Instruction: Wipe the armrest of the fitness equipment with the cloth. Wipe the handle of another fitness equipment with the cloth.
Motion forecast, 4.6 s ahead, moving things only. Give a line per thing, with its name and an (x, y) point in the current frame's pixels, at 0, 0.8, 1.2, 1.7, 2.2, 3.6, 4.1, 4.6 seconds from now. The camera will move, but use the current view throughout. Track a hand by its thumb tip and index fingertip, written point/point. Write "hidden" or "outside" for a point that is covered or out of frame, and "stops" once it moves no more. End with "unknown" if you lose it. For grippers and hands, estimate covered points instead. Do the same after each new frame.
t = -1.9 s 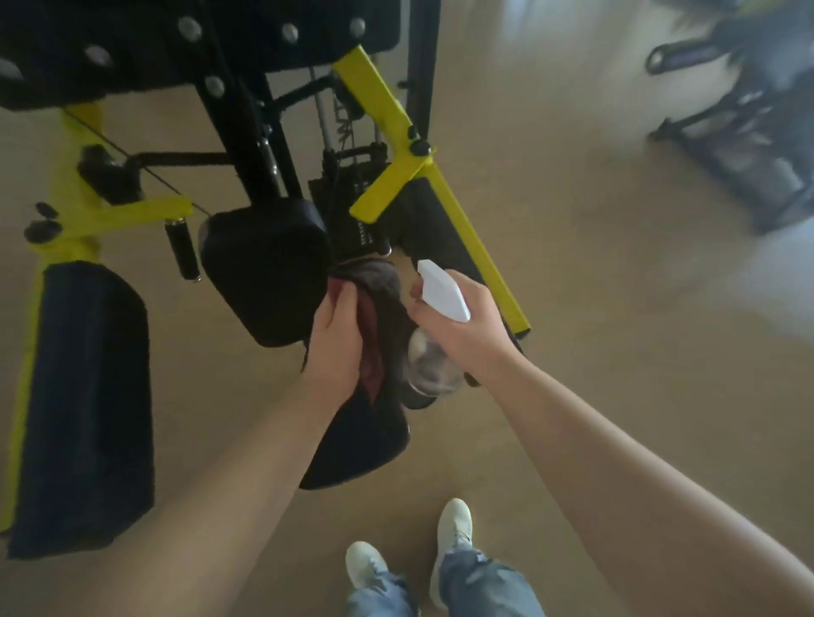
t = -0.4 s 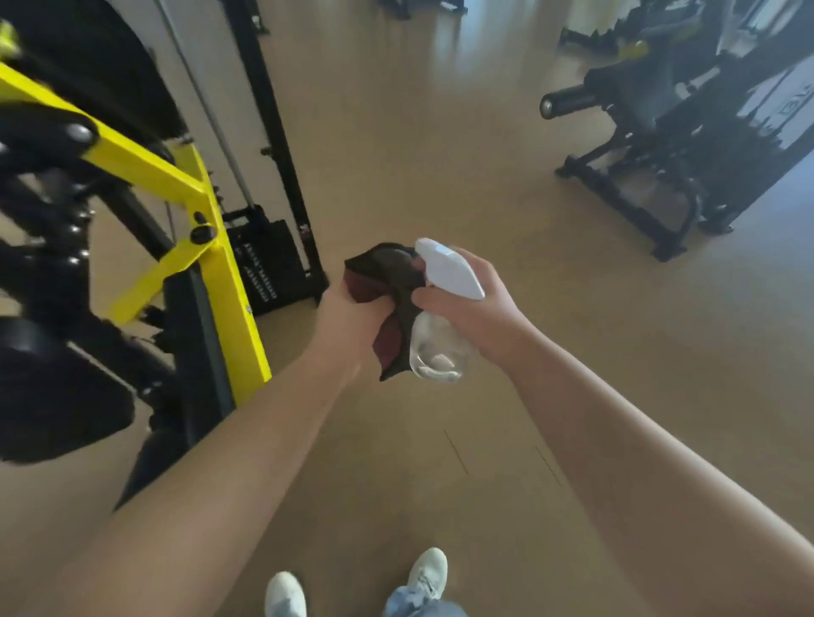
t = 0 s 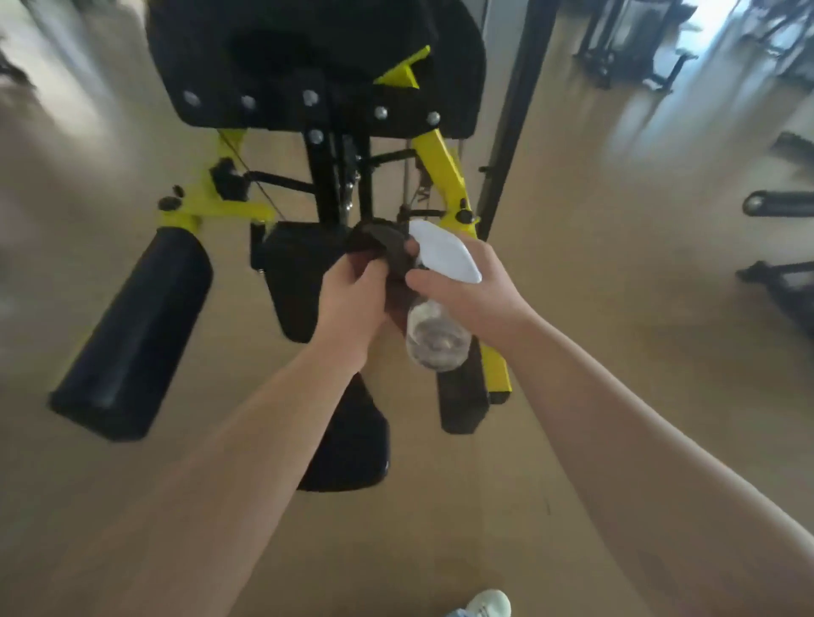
dark brown and maroon cloth: (383, 252) outside outside outside outside outside outside outside
clear spray bottle with white trigger: (440, 308) outside outside outside outside outside outside outside
left hand: (384, 263)/(396, 247) outside outside outside outside outside unknown
right hand: (410, 276)/(409, 257) outside outside outside outside outside outside outside

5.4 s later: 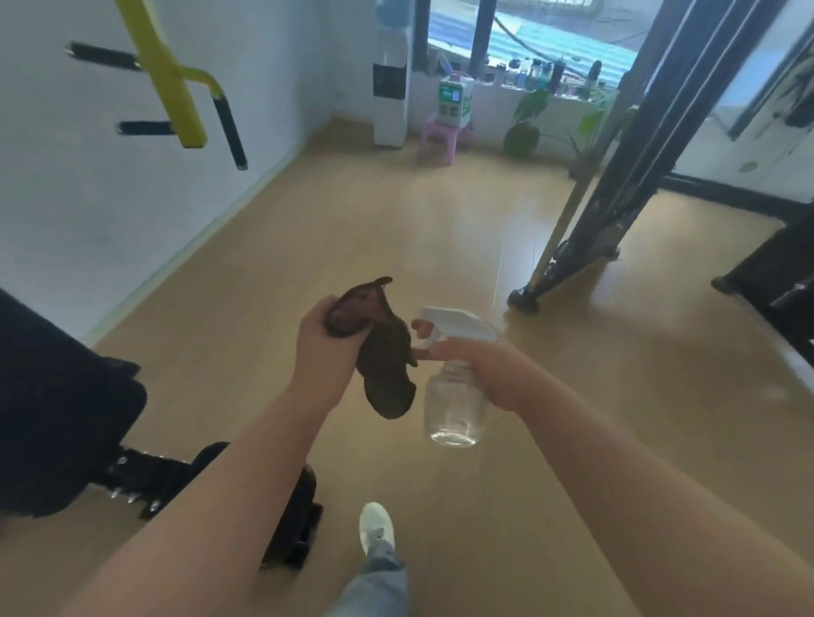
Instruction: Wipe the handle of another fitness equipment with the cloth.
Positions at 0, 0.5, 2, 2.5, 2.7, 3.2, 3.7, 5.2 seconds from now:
dark brown and maroon cloth: (378, 343) (328, 186) (200, 111) (227, 110) (234, 110) (242, 123) (244, 128) (238, 130)
clear spray bottle with white trigger: (454, 382) (366, 209) (255, 125) (255, 111) (260, 104) (277, 132) (268, 125) (271, 129)
left hand: (374, 326)/(364, 318) (324, 173)/(320, 165) (204, 107)/(204, 101) (232, 122)/(221, 89) (240, 110)/(228, 99) (250, 125)/(245, 119) (252, 122)/(246, 128) (247, 127)/(243, 114)
right hand: (426, 351)/(418, 328) (347, 186)/(338, 182) (241, 114)/(240, 113) (240, 101)/(234, 101) (246, 98)/(237, 93) (262, 122)/(252, 122) stops

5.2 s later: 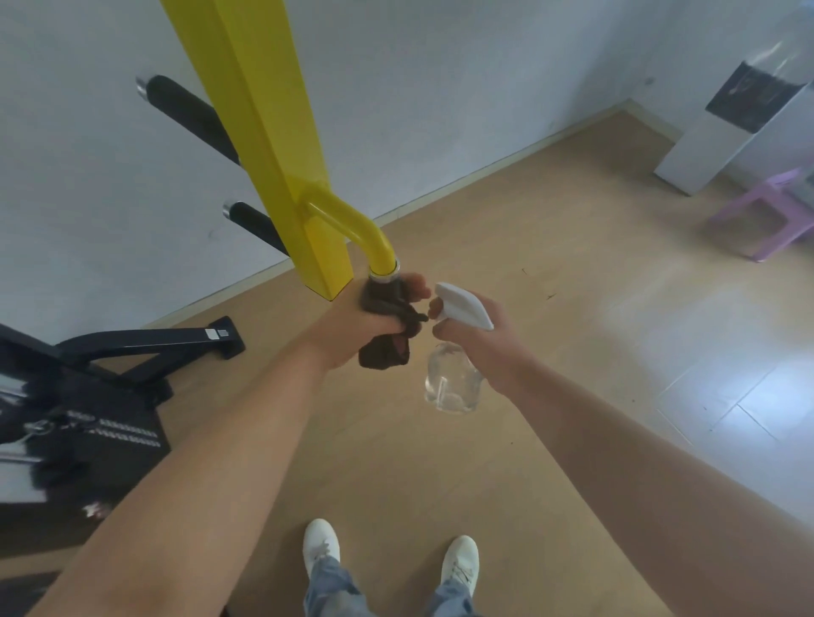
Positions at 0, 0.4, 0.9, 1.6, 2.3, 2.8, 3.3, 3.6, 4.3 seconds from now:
dark brown and maroon cloth: (388, 324) (365, 324) (375, 306) (401, 327) (395, 331) (392, 357) (390, 338) (380, 384) (191, 349)
clear spray bottle with white trigger: (453, 356) (451, 356) (448, 381) (464, 373) (468, 380) (461, 383) (455, 386) (454, 395) (256, 376)
left hand: (410, 326)/(421, 288) (383, 321)/(399, 291) (373, 271)/(405, 303) (423, 322)/(411, 321) (424, 319)/(414, 318) (412, 332)/(396, 332) (410, 314)/(403, 317) (401, 363)/(384, 351) (173, 308)/(182, 321)
right hand: (437, 330)/(432, 317) (431, 331)/(426, 316) (421, 362)/(417, 343) (440, 345)/(438, 329) (450, 355)/(446, 342) (439, 352)/(436, 331) (429, 356)/(427, 338) (424, 369)/(419, 348) (198, 342)/(220, 317)

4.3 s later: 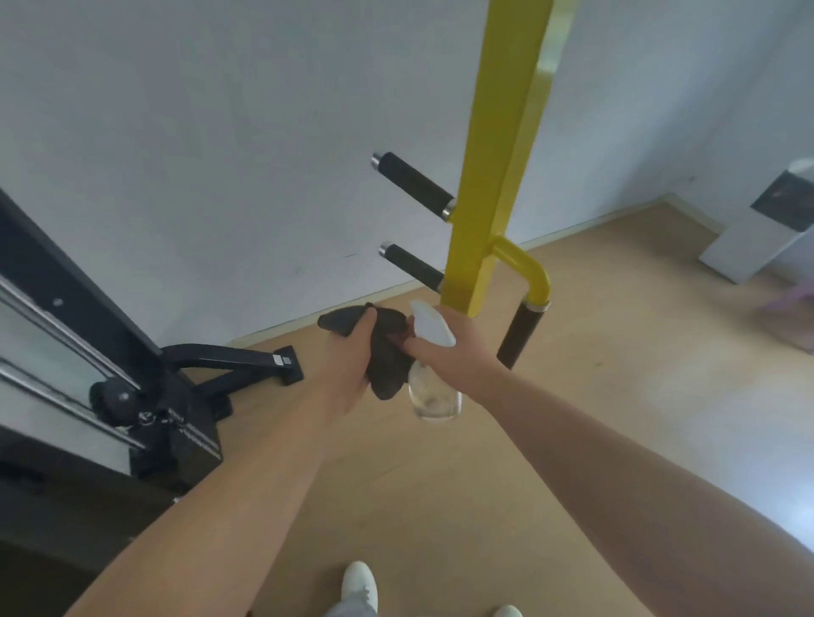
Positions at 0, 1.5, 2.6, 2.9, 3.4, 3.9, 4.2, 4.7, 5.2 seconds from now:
dark brown and maroon cloth: (378, 343) (357, 290) (408, 264) (405, 273) (428, 281) (448, 289) (434, 260) (435, 258) (448, 277)
clear spray bottle with white trigger: (434, 369) (379, 315) (414, 322) (421, 320) (425, 320) (428, 306) (430, 294) (460, 313) (447, 310)
left hand: (371, 310)/(375, 321) (354, 251)/(360, 276) (397, 270)/(409, 274) (405, 258)/(421, 261) unknown
right hand: (397, 335)/(409, 320) (373, 294)/(378, 299) (407, 293)/(426, 293) (411, 286)/(437, 284) (419, 294)/(437, 287) (427, 280)/(450, 274) (427, 266)/(453, 260) (443, 303)/(466, 279) (428, 320)/(459, 268)

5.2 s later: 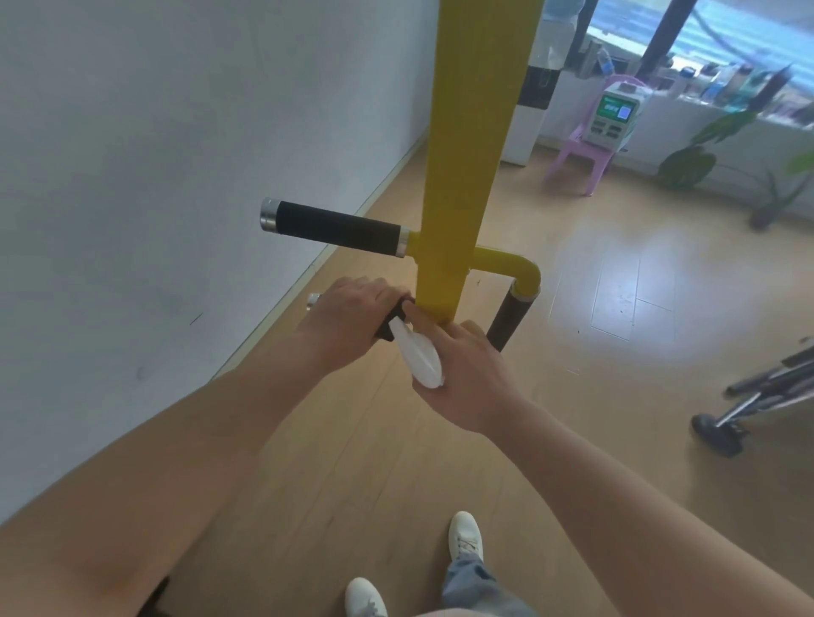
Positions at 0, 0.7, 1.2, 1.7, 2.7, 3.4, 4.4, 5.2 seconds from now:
dark brown and maroon cloth: (390, 319) (382, 318) (326, 312) (366, 322) (318, 313) (351, 301) (329, 320) (291, 322)
clear spray bottle with white trigger: (421, 360) (415, 356) (412, 353) (415, 364) (417, 344) (414, 330) (423, 365) (394, 383)
left hand: (398, 324)/(398, 303) (393, 332)/(373, 309) (330, 315)/(307, 300) (367, 324)/(344, 320) (320, 283)/(323, 294) (356, 273)/(365, 291) (319, 292)/(334, 300) (224, 308)/(296, 286)
right hand: (405, 381)/(406, 308) (400, 376)/(387, 302) (399, 375)/(390, 300) (410, 381)/(395, 306) (401, 364)/(390, 293) (401, 350)/(390, 284) (389, 356)/(407, 300) (339, 372)/(362, 314)

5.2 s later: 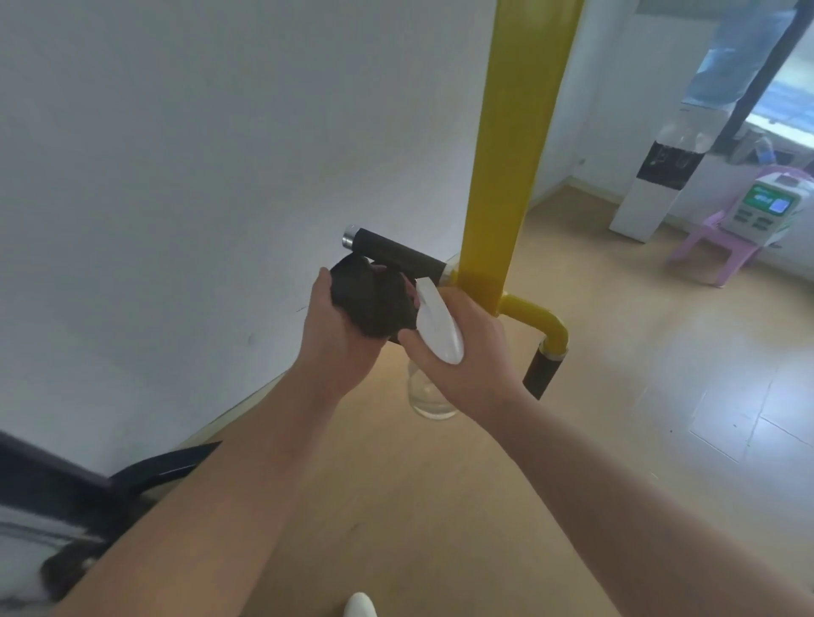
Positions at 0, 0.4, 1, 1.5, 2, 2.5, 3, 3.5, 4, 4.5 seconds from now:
dark brown and maroon cloth: (374, 296) (371, 295) (378, 280) (418, 264) (437, 261) (455, 261) (464, 271) (458, 263) (454, 263) (431, 224)
clear spray bottle with white trigger: (434, 354) (435, 356) (453, 353) (454, 350) (469, 340) (482, 341) (490, 354) (483, 346) (475, 353) (481, 351)
left hand: (334, 273)/(385, 272) (347, 266)/(363, 284) (354, 244)/(378, 252) (407, 304)/(416, 240) (425, 243)/(407, 239) (442, 249)/(425, 252) (466, 256)/(433, 258) (477, 242)/(436, 259) (434, 288)/(426, 281) (447, 248)/(437, 212)
right hand: (396, 331)/(424, 296) (406, 322)/(420, 306) (423, 313)/(440, 301) (421, 305)/(439, 293) (436, 296)/(459, 280) (451, 292)/(468, 281) (457, 305)/(481, 297) (448, 298)/(473, 283) (441, 302)/(453, 296) (448, 301)/(464, 283)

